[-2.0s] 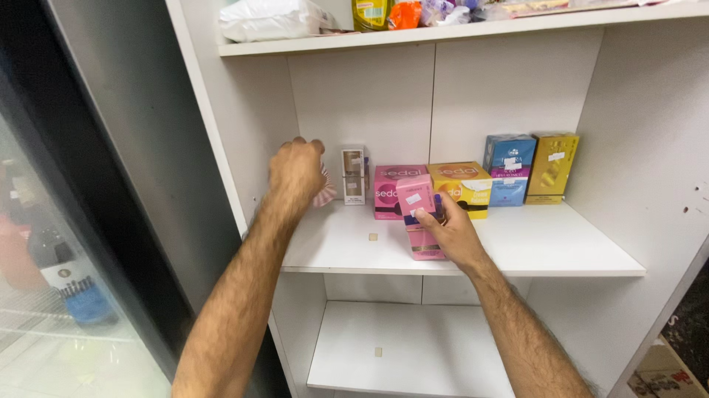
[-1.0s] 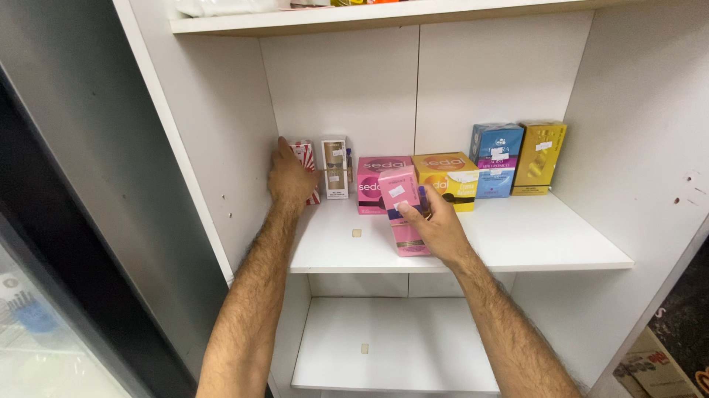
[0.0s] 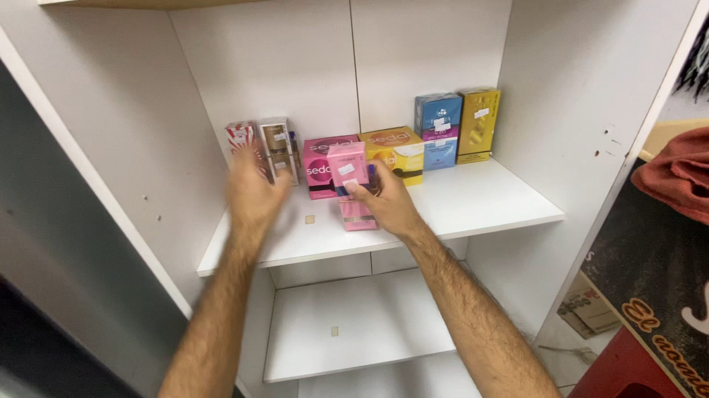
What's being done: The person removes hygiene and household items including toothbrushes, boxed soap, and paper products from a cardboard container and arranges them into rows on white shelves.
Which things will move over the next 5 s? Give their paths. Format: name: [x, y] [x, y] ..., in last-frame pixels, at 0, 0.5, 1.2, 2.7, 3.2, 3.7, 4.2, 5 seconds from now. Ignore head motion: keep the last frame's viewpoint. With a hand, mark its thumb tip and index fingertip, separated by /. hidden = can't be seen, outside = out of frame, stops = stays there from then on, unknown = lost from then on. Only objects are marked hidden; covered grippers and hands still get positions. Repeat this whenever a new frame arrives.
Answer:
slim pink box: [352, 186] [355, 181] [252, 159] [280, 141] [280, 141] hidden hidden hidden
left hand: [268, 171]/[247, 143] [368, 217]/[335, 189] [280, 182]/[245, 172] [414, 252]/[420, 265] outside unknown
right hand: [343, 185]/[354, 173] [346, 192]/[362, 165] [343, 190]/[341, 184] [430, 208]/[432, 210] outside unknown

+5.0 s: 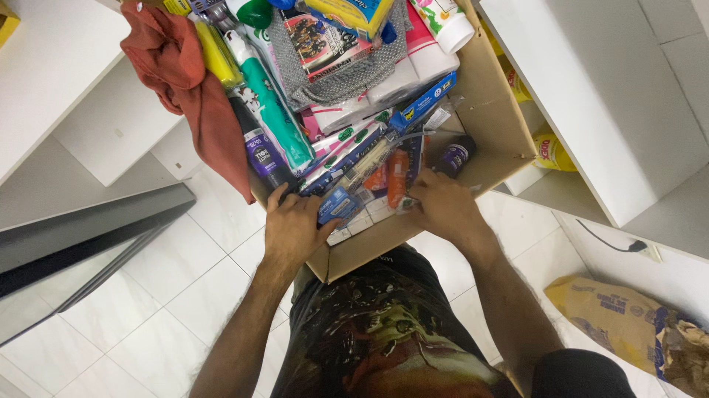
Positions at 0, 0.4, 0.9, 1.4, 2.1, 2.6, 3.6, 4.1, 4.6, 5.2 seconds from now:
small light blue packet: [337, 206] [349, 218] [320, 156] [324, 172] [332, 175] stops
white and pink toothbrush pack: [412, 166] [409, 180] [406, 185] [447, 160] [331, 161] [303, 134] [296, 146] stops
orange wrapped packet: [398, 178] [398, 178] [398, 178] [398, 178] [394, 181] [400, 192] [412, 213] [335, 242] [326, 245] [335, 247]
orange wrapped packet: hidden hidden hidden hidden [418, 152] [410, 160] [387, 181] [326, 190] [323, 190] [333, 197]
left hand: [338, 220]/[318, 206] [350, 232]/[336, 218] [316, 176]/[306, 168] [321, 201]/[316, 179] [337, 216]/[322, 202] [308, 199]/[286, 165] [345, 214]/[335, 185] [338, 210]/[338, 196] [328, 215]/[331, 203] [342, 220]/[343, 207]
right hand: [418, 206]/[411, 201] [425, 196]/[416, 188] [415, 184]/[398, 177] [422, 175]/[419, 155] [393, 190]/[393, 168] [376, 186]/[394, 162] [384, 221]/[379, 165] [346, 258]/[344, 187] [364, 185]/[365, 185] [367, 185]/[373, 188]

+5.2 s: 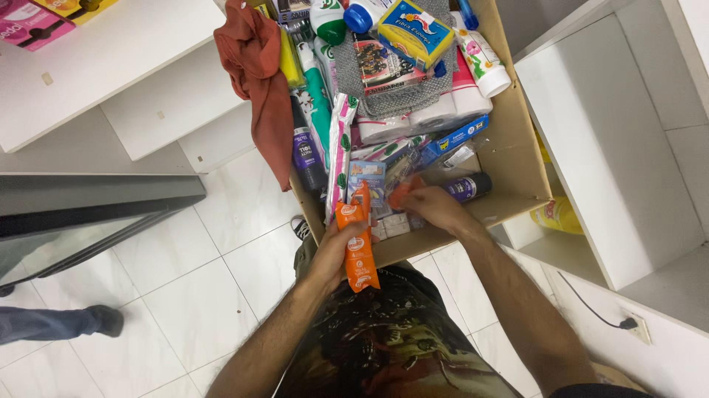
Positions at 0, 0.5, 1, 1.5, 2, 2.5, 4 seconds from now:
orange wrapped packet: [357, 248] [363, 248] [320, 248] [216, 257] [78, 230] [16, 145] [79, 70]
orange wrapped packet: [362, 202] [376, 213] [310, 197] [199, 203] [56, 189] [33, 152] [100, 84]
orange wrapped packet: [404, 193] [404, 212] [286, 242] [112, 259] outside outside [31, 46]
left hand: [368, 223]/[367, 214] [378, 223]/[380, 217] [331, 227]/[325, 204] [232, 243]/[220, 212] [74, 202]/[82, 187] outside/[2, 127] [85, 55]/[40, 44]
right hand: [394, 198]/[396, 204] [412, 239]/[412, 241] [339, 269]/[361, 269] [235, 251]/[250, 228] [116, 212]/[130, 179] [57, 149]/[72, 123] [103, 59]/[112, 48]

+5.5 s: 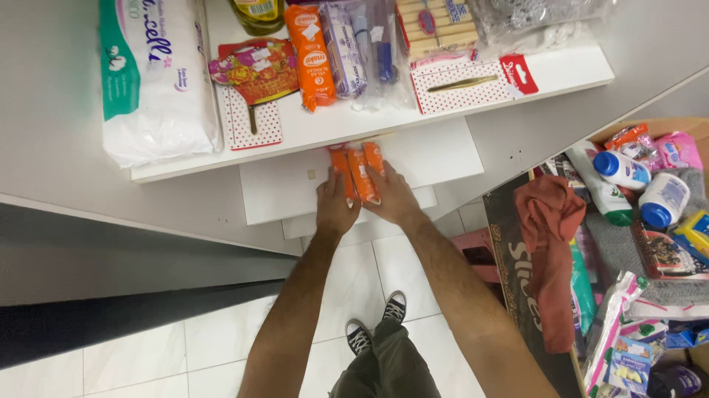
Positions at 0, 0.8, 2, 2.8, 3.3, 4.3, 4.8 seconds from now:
small light blue packet: [629, 366] [629, 366] [629, 366] [629, 366] [629, 366] [629, 360] outside
left hand: [359, 198]/[342, 172] [356, 197]/[349, 172] [371, 199]/[371, 173] [396, 219]/[396, 187] [480, 269]/[481, 231] [625, 389]/[629, 359] [647, 385]/[645, 361]
right hand: [359, 204]/[370, 168] [365, 201]/[372, 160] [387, 199]/[376, 167] [471, 280]/[476, 250] [540, 345]/[550, 316] [638, 381]/[647, 371] outside

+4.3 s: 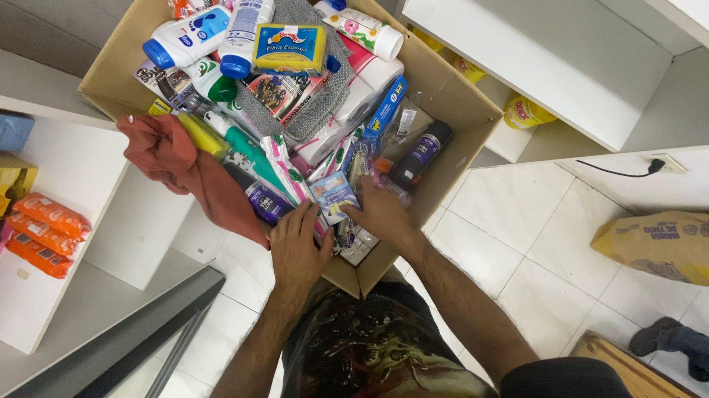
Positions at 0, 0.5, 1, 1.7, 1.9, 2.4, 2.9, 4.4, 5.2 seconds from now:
small light blue packet: [335, 197] [396, 151] [350, 178] [341, 181] [342, 178] [343, 175] hidden hidden [344, 179]
blue Raid boxes: [385, 108] [385, 108] [385, 108] [396, 109] [398, 109] [391, 109] [427, 109] [329, 196] [280, 187]
left hand: [331, 230]/[317, 206] [336, 216]/[327, 197] [347, 185]/[336, 166] [326, 188]/[314, 174] [328, 186]/[318, 175] [336, 173]/[325, 166] [376, 155]/[357, 132] [328, 205]/[296, 165] [307, 205]/[283, 184]
right hand: [341, 212]/[357, 190] [402, 162]/[412, 162] [374, 182]/[377, 170] [396, 126]/[417, 90] [412, 126]/[430, 89] [398, 128]/[418, 87] [441, 135]/[477, 78] [353, 206]/[365, 173] [392, 165]/[384, 143]

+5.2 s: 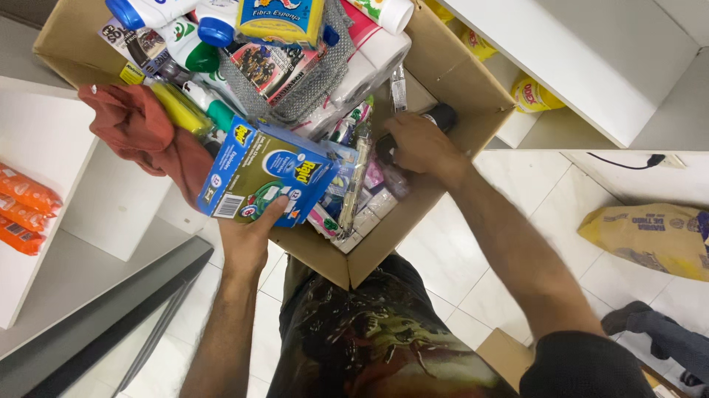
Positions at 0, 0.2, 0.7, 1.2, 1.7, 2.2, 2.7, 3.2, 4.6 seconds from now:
small light blue packet: [345, 166] [345, 166] [345, 166] [345, 166] [345, 166] [345, 166] [345, 166] [327, 173] [412, 126]
blue Raid boxes: [266, 177] [263, 185] [264, 193] [270, 198] [270, 202] [273, 192] [236, 201] stops
black and purple spray can: [419, 132] [417, 136] [408, 129] [406, 124] [388, 132] [398, 120] [405, 133] [405, 133] hidden
long clear packet with beige contents: [356, 182] [356, 182] [356, 182] [356, 182] [356, 182] [356, 182] [345, 193] [345, 213] [388, 108]
left hand: [297, 197]/[270, 172] [289, 205]/[264, 183] [287, 210]/[266, 189] [294, 217]/[274, 196] [293, 220]/[272, 199] [298, 214]/[277, 191] [261, 217]/[231, 197] [259, 217]/[230, 198] [264, 217]/[235, 198]
right hand: [391, 151]/[384, 126] [398, 158]/[390, 138] [405, 153]/[410, 156] [394, 151]/[404, 150] [392, 137]/[400, 118] [401, 145]/[424, 120] [366, 123]/[375, 114] [351, 152]/[357, 137] [415, 120]/[415, 100]

